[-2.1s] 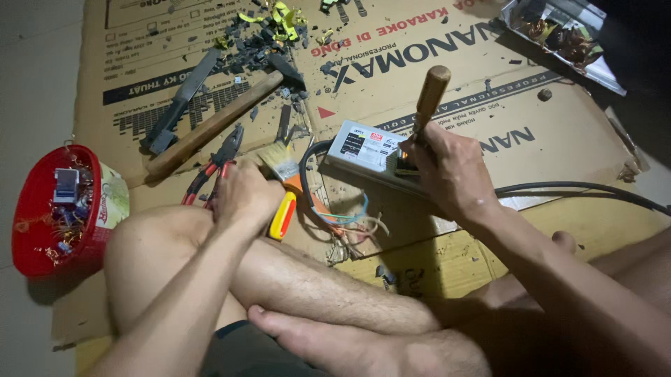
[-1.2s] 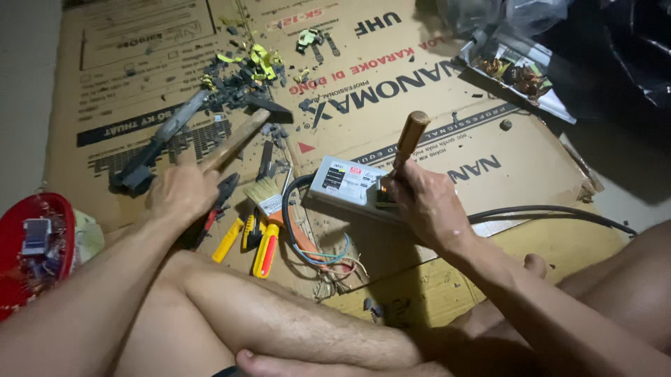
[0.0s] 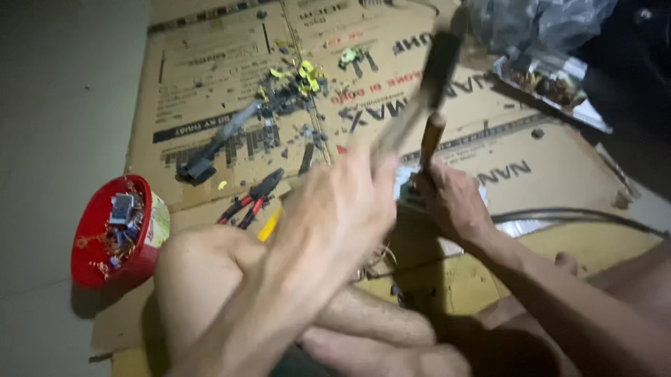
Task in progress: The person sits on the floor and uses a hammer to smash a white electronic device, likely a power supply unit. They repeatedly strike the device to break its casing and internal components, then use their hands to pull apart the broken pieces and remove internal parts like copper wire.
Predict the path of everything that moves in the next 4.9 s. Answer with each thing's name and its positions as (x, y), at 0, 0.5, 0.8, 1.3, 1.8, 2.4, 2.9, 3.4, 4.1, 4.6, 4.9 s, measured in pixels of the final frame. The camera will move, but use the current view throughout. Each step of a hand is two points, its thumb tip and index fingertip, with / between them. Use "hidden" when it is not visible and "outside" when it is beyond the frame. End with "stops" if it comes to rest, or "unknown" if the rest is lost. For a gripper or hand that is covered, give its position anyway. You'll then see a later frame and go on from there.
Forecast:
hammer with wooden handle: (383, 152) (399, 106) (389, 100) (398, 147) (382, 131) (402, 161) (396, 214) (312, 204) (310, 215) stops
chisel with wooden handle: (430, 145) (434, 142) (424, 145) (425, 148) (422, 153) (426, 149) (426, 149) (426, 149) (416, 186) (410, 208) (380, 219)
small transformer with copper coil: (415, 191) (415, 191) (415, 191) (415, 191) (415, 191) (425, 186) stops
left hand: (387, 155)/(374, 173) (420, 98)/(408, 121) (405, 79)/(396, 120) (397, 160)/(393, 192) (386, 133)/(377, 162) (400, 153)/(388, 188) (400, 223)/(381, 255) (321, 178)/(327, 205) (401, 188)/(395, 202) (412, 219)/(409, 221) (377, 234)/(373, 221)
right hand: (427, 173)/(431, 177) (442, 188)/(427, 173) (419, 177)/(427, 175) (421, 183)/(424, 183) (420, 183)/(427, 189) (433, 217)/(438, 169) (432, 202)/(442, 179) (432, 203)/(441, 175) (430, 207)/(440, 177) (419, 197)/(451, 170) (428, 194)/(449, 189)

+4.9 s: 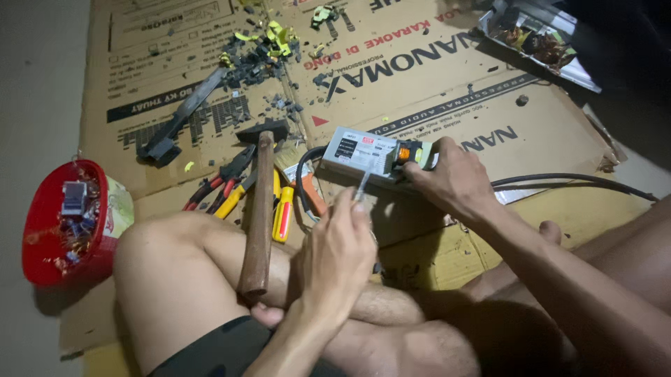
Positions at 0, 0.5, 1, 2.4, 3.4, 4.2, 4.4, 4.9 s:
chisel with wooden handle: (359, 196) (397, 206) (432, 214) stops
small transformer with copper coil: (410, 155) (397, 172) (390, 186) (395, 169) (310, 162) (390, 176) (394, 177) (401, 175)
strip of yellow tape: (425, 155) (411, 164) (394, 182) (425, 151) (421, 167) (300, 63) stops
left hand: (356, 212)/(353, 198) (398, 202)/(373, 157) (393, 199)/(376, 187) (368, 173)/(386, 174) (290, 173)/(326, 162) (399, 199)/(371, 161) (396, 171)/(368, 169) (397, 176)/(383, 169)
right hand: (412, 165)/(435, 159) (410, 183)/(422, 178) (405, 197)/(404, 207) (445, 163)/(432, 161) (440, 185)/(424, 180) (393, 155)/(390, 177) (394, 158)/(395, 174) (405, 154)/(403, 173)

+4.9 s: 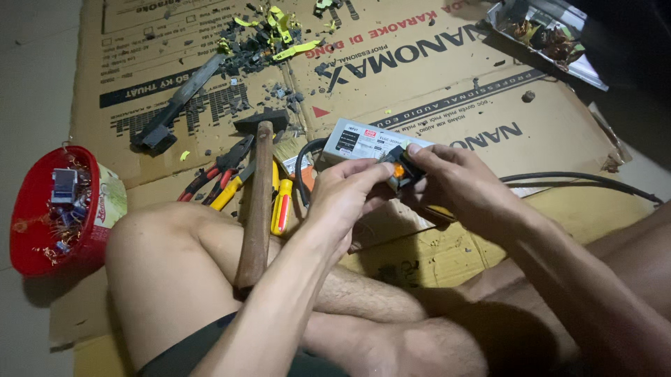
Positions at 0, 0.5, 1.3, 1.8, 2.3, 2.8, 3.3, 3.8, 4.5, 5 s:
small transformer with copper coil: (402, 169) (413, 152) (414, 155) (414, 157) (413, 158) (421, 148) (425, 150) (431, 158) (421, 156) (432, 149)
left hand: (397, 169)/(383, 162) (372, 191)/(374, 185) (406, 176)/(400, 177) (397, 170)/(394, 170) (395, 166)/(394, 157) (390, 160)/(386, 159) (387, 146)/(382, 147) (419, 160)/(422, 155) (410, 156)/(410, 146) (392, 158)/(395, 148)
right hand: (407, 146)/(403, 167) (421, 151)/(434, 158) (423, 154)/(429, 171) (418, 158)/(428, 125) (412, 171)/(422, 165) (433, 148)/(421, 158) (437, 140)/(424, 154) (436, 139)/(423, 156) (431, 147)/(431, 151) (431, 161)/(436, 141)

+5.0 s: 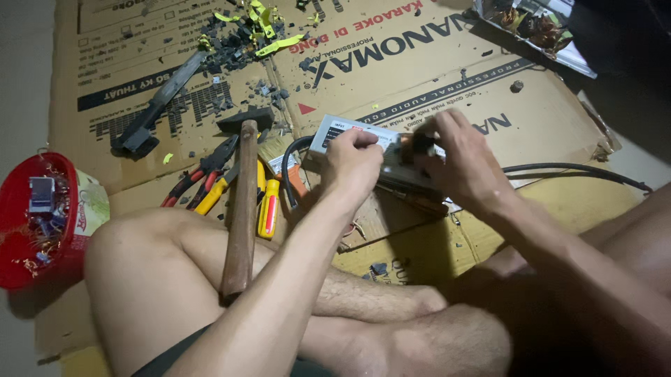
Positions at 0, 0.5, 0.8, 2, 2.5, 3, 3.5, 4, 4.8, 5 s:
hammer with wooden handle: (243, 195) (244, 191) (243, 197) (309, 219) (304, 222) (305, 221) (307, 220) (306, 220) (304, 202) (332, 150)
chisel with wooden handle: (417, 200) (417, 200) (413, 205) (398, 225) (482, 79) (451, 98) (452, 102) (450, 103) (438, 99) (430, 95)
small transformer with copper coil: (417, 145) (410, 152) stops
left hand: (377, 155)/(380, 145) (287, 171)/(254, 147) (264, 178)/(262, 182) (331, 181)/(329, 188) (327, 183)/(320, 186) (328, 183)/(322, 188) (328, 183)/(323, 188) (330, 184)/(321, 185) (328, 181)/(317, 175) (341, 157)/(331, 140)
right hand: (418, 157)/(422, 136) (408, 169)/(418, 134) (385, 198)/(388, 172) (411, 216)/(382, 210) (446, 97)/(443, 89) (425, 116)/(426, 123) (421, 122)/(427, 124) (413, 123)/(419, 120) (406, 126)/(409, 127) (410, 131)/(409, 133)

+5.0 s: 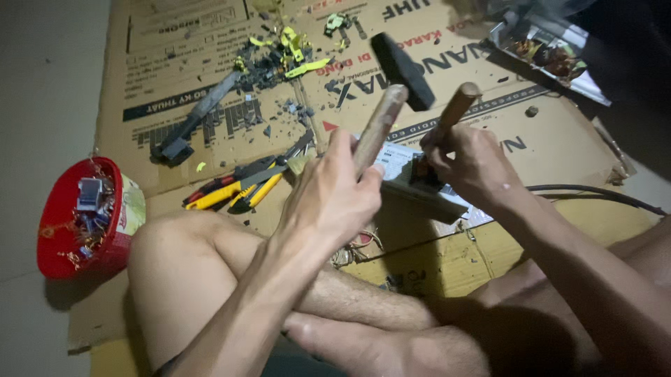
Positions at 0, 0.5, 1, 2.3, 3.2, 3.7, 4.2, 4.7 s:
hammer with wooden handle: (362, 162) (417, 133) (436, 98) (418, 131) (424, 82) (415, 75) (426, 91) (404, 106)
chisel with wooden handle: (449, 117) (455, 122) (447, 125) (447, 123) (443, 127) stops
left hand: (370, 169)/(359, 154) (431, 138)/(407, 147) (452, 112)/(417, 119) (425, 151)/(397, 160) (394, 100)/(446, 20) (433, 79)/(405, 82) (426, 118)/(430, 58) (414, 114)/(398, 113)
right hand: (430, 149)/(429, 151) (436, 153)/(440, 166) (445, 160)/(454, 165) (443, 158)/(444, 168) (444, 157)/(446, 168) (449, 163)/(449, 158) (446, 165)/(450, 177) (433, 157)/(444, 170)

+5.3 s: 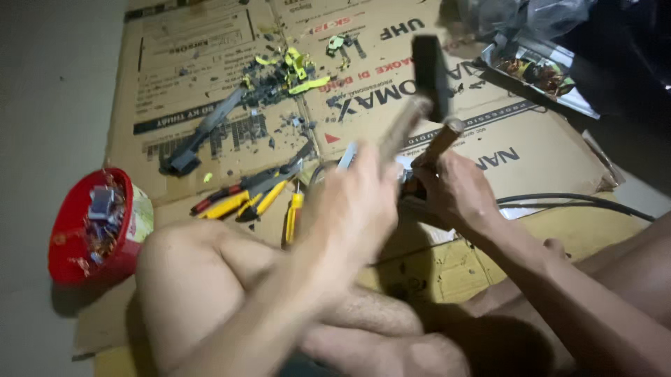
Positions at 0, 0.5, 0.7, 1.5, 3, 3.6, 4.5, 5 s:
hammer with wooden handle: (383, 157) (295, 186) (292, 208) (293, 210) (293, 211) (294, 214) (295, 213) (352, 151)
chisel with wooden handle: (435, 148) (447, 132) (456, 124) (461, 135) (468, 123) (451, 129) (441, 136) (434, 135)
left hand: (391, 165)/(377, 173) (312, 148)/(312, 168) (307, 168)/(310, 189) (299, 173)/(308, 192) (298, 173)/(307, 189) (299, 172)/(308, 192) (302, 172)/(307, 185) (361, 150)/(353, 155)
right hand: (440, 175)/(433, 146) (432, 170)/(438, 172) (441, 158)/(442, 161) (434, 153)/(440, 158) (438, 145)/(443, 147) (443, 149)/(440, 156) (434, 156)/(436, 158) (425, 150)/(438, 160)

